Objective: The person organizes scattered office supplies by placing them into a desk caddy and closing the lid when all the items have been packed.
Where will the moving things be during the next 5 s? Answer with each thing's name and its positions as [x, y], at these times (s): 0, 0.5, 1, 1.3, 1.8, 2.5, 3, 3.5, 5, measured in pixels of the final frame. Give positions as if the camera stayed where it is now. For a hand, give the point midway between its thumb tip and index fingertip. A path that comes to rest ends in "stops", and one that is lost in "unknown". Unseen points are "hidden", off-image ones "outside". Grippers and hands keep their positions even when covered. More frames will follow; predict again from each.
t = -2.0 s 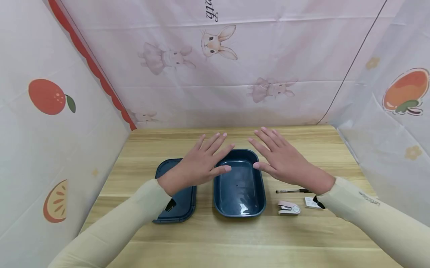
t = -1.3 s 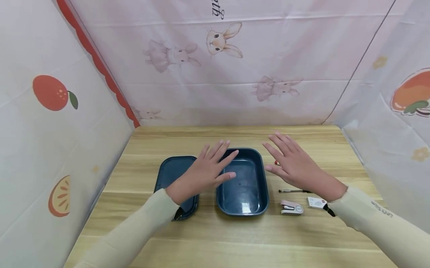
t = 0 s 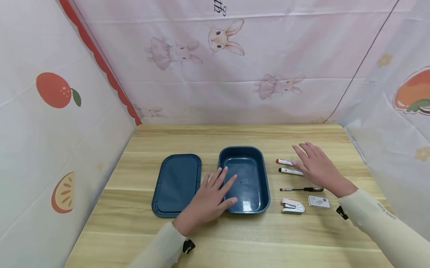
red-capped white marker: [290, 162] [290, 162] [295, 150] [296, 152] [293, 162] [275, 148] [252, 154] [242, 158] [239, 163]
right hand: [290, 154] [301, 157] [306, 163] [306, 167] [305, 167] [290, 155] [266, 156] [253, 157] [249, 162]

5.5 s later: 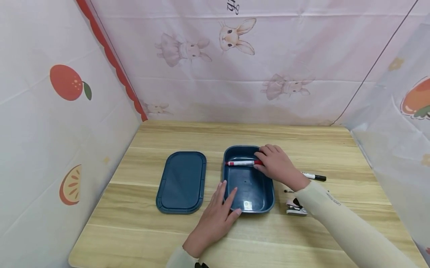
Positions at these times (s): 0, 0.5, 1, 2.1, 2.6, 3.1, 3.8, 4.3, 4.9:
black-capped white marker: [311, 176] [311, 176] [311, 176] [311, 176] [307, 175] [308, 177] [307, 172] [298, 164] [284, 160]
right hand: [252, 161] [261, 161] [275, 163] [302, 171] [312, 177] [314, 180] [316, 176] [307, 167] [294, 162]

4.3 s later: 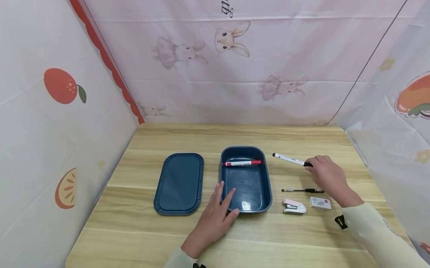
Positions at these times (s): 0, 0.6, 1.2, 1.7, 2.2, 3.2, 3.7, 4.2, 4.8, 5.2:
black-capped white marker: [293, 160] [280, 155] [260, 157] [250, 158] [242, 160] [238, 165] [239, 166] [240, 166] stops
right hand: [303, 166] [290, 161] [273, 161] [264, 162] [255, 165] [251, 168] [251, 169] [249, 168] [256, 168] [261, 170]

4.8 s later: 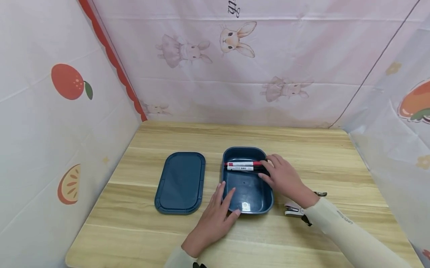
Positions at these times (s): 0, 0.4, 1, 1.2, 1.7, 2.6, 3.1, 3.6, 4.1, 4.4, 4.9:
thin black gel pen: [321, 194] [321, 194] [321, 194] [321, 194] [321, 194] [305, 192] [304, 189] [301, 182] [290, 174] [279, 170] [261, 168]
right hand: [257, 168] [263, 170] [273, 178] [278, 181] [296, 187] [314, 193] [314, 194] [313, 190] [302, 182] [291, 177] [273, 173]

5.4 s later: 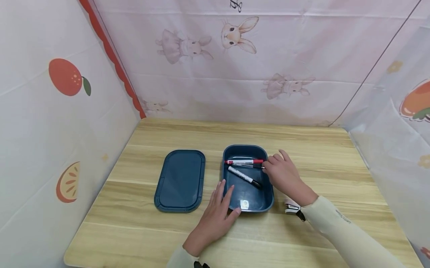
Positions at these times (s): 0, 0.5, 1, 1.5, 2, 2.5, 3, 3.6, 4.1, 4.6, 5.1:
thin black gel pen: [252, 166] [248, 167] [246, 166] [245, 168] [246, 174] stops
right hand: [261, 169] [256, 167] [253, 166] [252, 168] [250, 168] [249, 168] [257, 168] [273, 172] [288, 178] [293, 189] [294, 196]

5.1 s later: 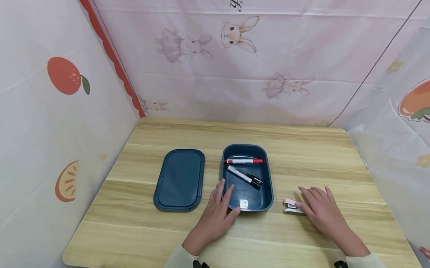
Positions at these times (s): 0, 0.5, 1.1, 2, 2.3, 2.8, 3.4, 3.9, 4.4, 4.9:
small pink stapler: [294, 207] [294, 207] [294, 207] [293, 206] [294, 206] [294, 205] [291, 195] [275, 178] [248, 173] [235, 178]
right hand: [294, 195] [294, 204] [297, 209] [294, 208] [294, 208] [294, 208] [293, 198] [278, 181] [251, 176] [238, 180]

